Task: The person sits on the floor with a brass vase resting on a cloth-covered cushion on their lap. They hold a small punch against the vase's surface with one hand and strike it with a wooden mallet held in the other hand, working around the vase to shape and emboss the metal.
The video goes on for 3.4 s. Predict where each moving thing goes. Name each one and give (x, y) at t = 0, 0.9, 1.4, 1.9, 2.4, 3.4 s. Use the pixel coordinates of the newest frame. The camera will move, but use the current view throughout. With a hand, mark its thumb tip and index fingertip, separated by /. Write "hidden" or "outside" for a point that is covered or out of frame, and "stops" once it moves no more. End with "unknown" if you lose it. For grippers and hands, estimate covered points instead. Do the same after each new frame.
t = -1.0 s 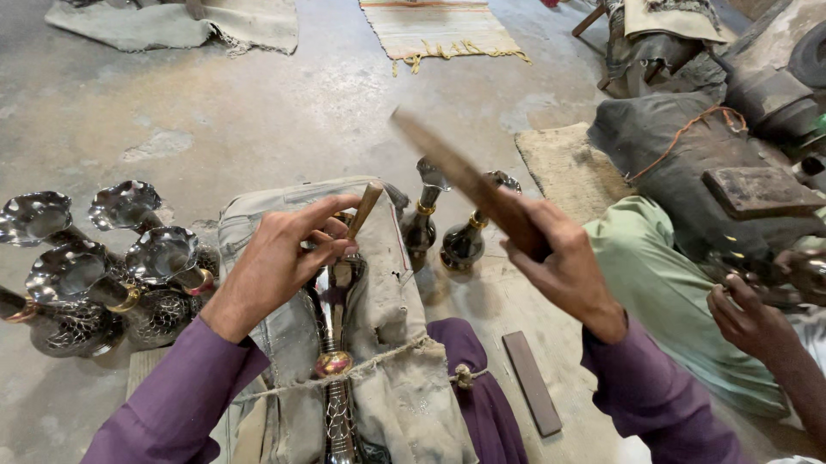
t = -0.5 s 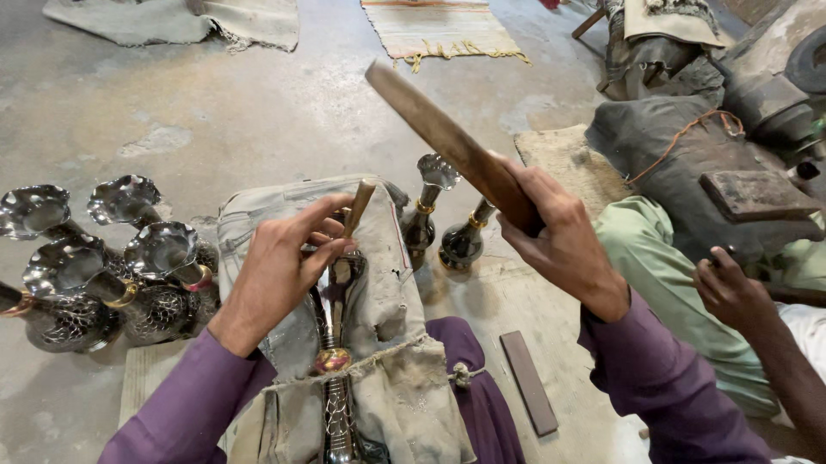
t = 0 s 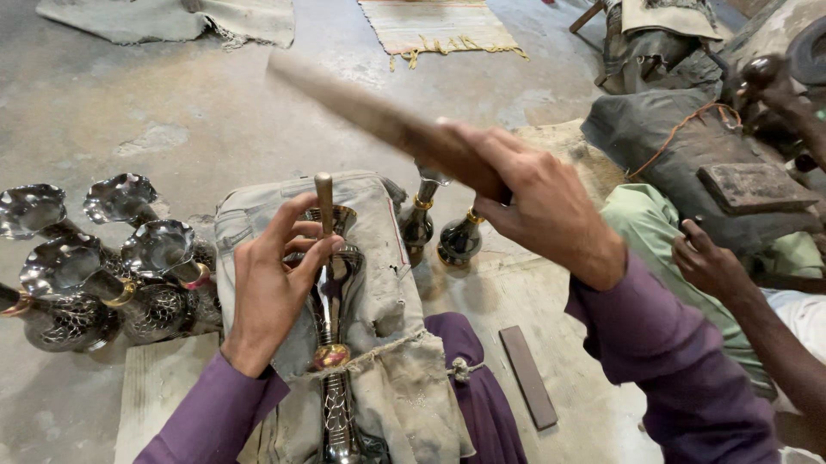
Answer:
flat wooden mallet: (391, 128) (346, 129) (340, 135) (412, 175) (419, 159) (443, 187)
small metal punch: (325, 209) (318, 219) (325, 233) (341, 209) (348, 206) (380, 216)
left hand: (337, 238)/(319, 194) (334, 247)/(311, 207) (332, 256)/(319, 217) (348, 239)/(334, 193) (348, 237)/(344, 188) (366, 247)/(378, 202)
right hand: (485, 195)/(447, 124) (463, 190)/(419, 118) (459, 188)/(421, 129) (477, 226)/(456, 161) (501, 208)/(467, 152) (498, 237)/(484, 186)

